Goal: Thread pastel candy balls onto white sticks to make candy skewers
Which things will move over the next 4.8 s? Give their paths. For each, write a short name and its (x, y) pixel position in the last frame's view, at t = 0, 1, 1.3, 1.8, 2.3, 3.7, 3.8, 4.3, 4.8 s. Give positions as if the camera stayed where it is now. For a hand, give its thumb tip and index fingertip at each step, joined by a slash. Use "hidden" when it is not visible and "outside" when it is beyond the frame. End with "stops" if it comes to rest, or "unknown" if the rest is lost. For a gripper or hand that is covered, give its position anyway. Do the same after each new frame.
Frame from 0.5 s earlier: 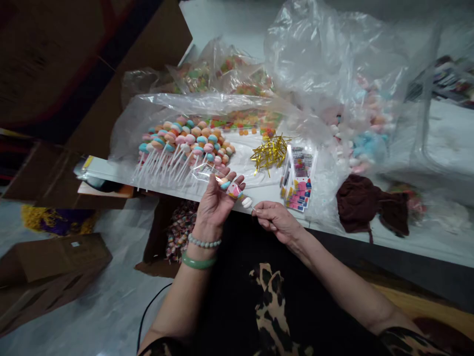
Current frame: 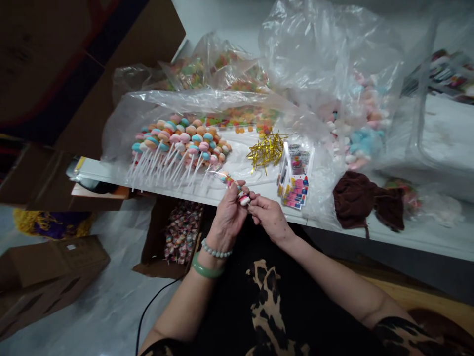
left hand: (235, 181)/(242, 184) (229, 178)/(234, 179) (228, 179)/(228, 180) (238, 183)/(239, 186) (243, 184)/(243, 189) (246, 200)/(245, 200) (244, 200)/(245, 201) (246, 203)/(247, 208) (242, 203)/(244, 209)
right hand: (250, 207)/(252, 214) (251, 203)/(252, 211) (249, 203)/(253, 211) (249, 202)/(256, 213) (254, 204)/(256, 212) (254, 206)/(247, 203) (254, 206)/(248, 203) (252, 204)/(248, 207) (254, 209)/(249, 209)

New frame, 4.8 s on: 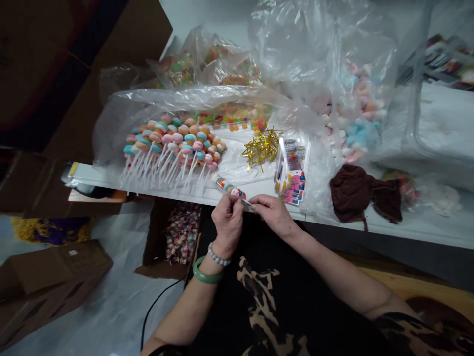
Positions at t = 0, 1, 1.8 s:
pastel candy skewer in clear printed wrapper: (231, 190) (222, 190) (211, 186)
left hand: (239, 201)/(241, 207) (238, 195)/(239, 199) (227, 189)/(238, 183)
right hand: (250, 206)/(246, 207) (245, 197)/(245, 200) (230, 198)/(232, 199)

